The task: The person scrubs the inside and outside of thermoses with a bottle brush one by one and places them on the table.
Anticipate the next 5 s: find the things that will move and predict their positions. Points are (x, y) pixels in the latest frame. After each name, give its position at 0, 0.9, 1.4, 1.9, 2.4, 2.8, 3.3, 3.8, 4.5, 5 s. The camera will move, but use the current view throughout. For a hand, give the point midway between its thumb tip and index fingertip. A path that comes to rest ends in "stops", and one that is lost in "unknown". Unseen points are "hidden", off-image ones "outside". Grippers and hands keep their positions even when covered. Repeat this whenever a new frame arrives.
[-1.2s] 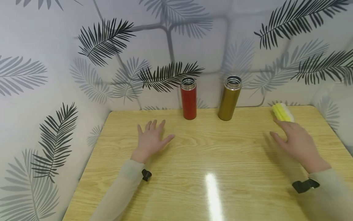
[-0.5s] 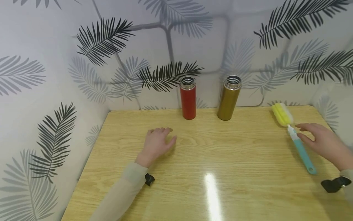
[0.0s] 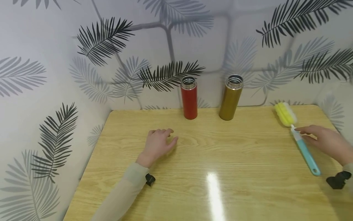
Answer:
bottle brush with yellow sponge head and teal handle: (296, 134) (292, 135) (294, 131) (294, 127) (276, 129) (270, 125) (267, 120) (264, 118) (261, 114) (260, 112)
left hand: (176, 133) (177, 136) (177, 136) (179, 134) (181, 131) (182, 127) (182, 121) (182, 108) (186, 96) (188, 94)
right hand: (290, 132) (283, 136) (284, 131) (280, 123) (267, 125) (261, 121) (257, 115) (255, 114) (253, 111) (255, 110)

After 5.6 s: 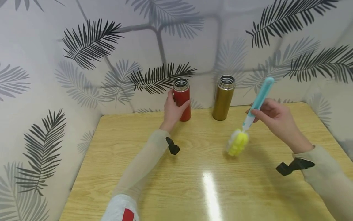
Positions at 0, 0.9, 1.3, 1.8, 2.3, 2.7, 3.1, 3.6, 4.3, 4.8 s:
bottle brush with yellow sponge head and teal handle: (250, 118) (251, 120) (251, 122) (249, 123) (252, 112) (261, 95) (265, 79) (259, 78) (254, 86) (250, 90)
red thermos: (183, 101) (189, 117) (192, 123) (195, 129) (195, 130) (195, 130) (195, 130) (197, 127) (193, 125) (193, 126)
left hand: (183, 95) (189, 110) (192, 117) (196, 123) (196, 125) (196, 126) (196, 127) (198, 125) (194, 124) (193, 124)
right hand: (247, 111) (248, 112) (248, 112) (248, 112) (254, 100) (269, 81) (278, 66) (272, 66) (266, 75) (261, 80)

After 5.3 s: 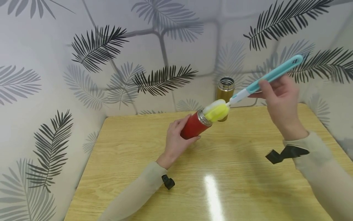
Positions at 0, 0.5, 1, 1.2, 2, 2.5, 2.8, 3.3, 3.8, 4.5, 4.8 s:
bottle brush with yellow sponge head and teal handle: (244, 93) (242, 95) (238, 98) (238, 98) (237, 101) (235, 104) (235, 104) (233, 107) (230, 110) (220, 118) (219, 119)
red thermos: (195, 126) (195, 126) (196, 125) (197, 125) (199, 125) (201, 126) (203, 126) (202, 126) (200, 128) (206, 127) (207, 127)
left hand: (195, 124) (195, 125) (196, 124) (196, 124) (198, 125) (200, 126) (201, 127) (200, 127) (199, 128) (205, 128) (204, 128)
right hand: (254, 83) (251, 85) (248, 88) (247, 89) (245, 92) (243, 95) (244, 96) (249, 92) (254, 89) (237, 103) (234, 106)

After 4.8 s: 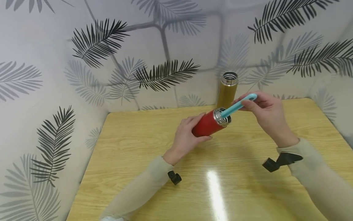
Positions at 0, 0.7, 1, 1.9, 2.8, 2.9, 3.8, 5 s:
bottle brush with yellow sponge head and teal handle: (222, 115) (227, 111) (222, 114) (223, 114) (217, 120) (217, 120) (231, 110) (248, 102)
red thermos: (209, 123) (203, 123) (205, 123) (203, 123) (204, 126) (204, 126) (200, 125) (197, 125)
left hand: (207, 124) (202, 124) (203, 124) (202, 124) (202, 126) (202, 126) (198, 126) (195, 125)
right hand: (238, 102) (253, 92) (246, 96) (246, 98) (227, 111) (228, 111) (250, 96) (267, 87)

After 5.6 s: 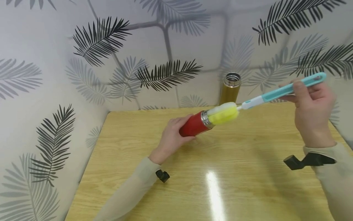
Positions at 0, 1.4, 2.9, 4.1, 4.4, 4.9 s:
bottle brush with yellow sponge head and teal handle: (260, 100) (251, 96) (253, 104) (255, 94) (255, 97) (256, 100)
red thermos: (195, 125) (198, 124) (188, 117) (196, 124) (194, 123) (193, 120)
left hand: (193, 125) (193, 125) (185, 119) (192, 125) (191, 124) (190, 122)
right hand: (283, 85) (271, 87) (275, 90) (278, 86) (276, 88) (276, 90)

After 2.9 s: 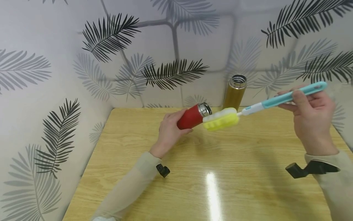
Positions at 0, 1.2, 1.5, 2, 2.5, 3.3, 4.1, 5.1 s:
bottle brush with yellow sponge head and teal handle: (260, 106) (262, 96) (262, 99) (262, 102) (264, 102) (271, 100) hidden (245, 107)
red thermos: (192, 117) (200, 124) (198, 123) (197, 120) (195, 117) (191, 122) (200, 129) (199, 128)
left hand: (189, 119) (196, 124) (195, 124) (194, 122) (192, 119) (193, 116) (197, 120) (194, 118)
right hand: (283, 93) (285, 89) (284, 91) (283, 93) (285, 93) (295, 90) unknown

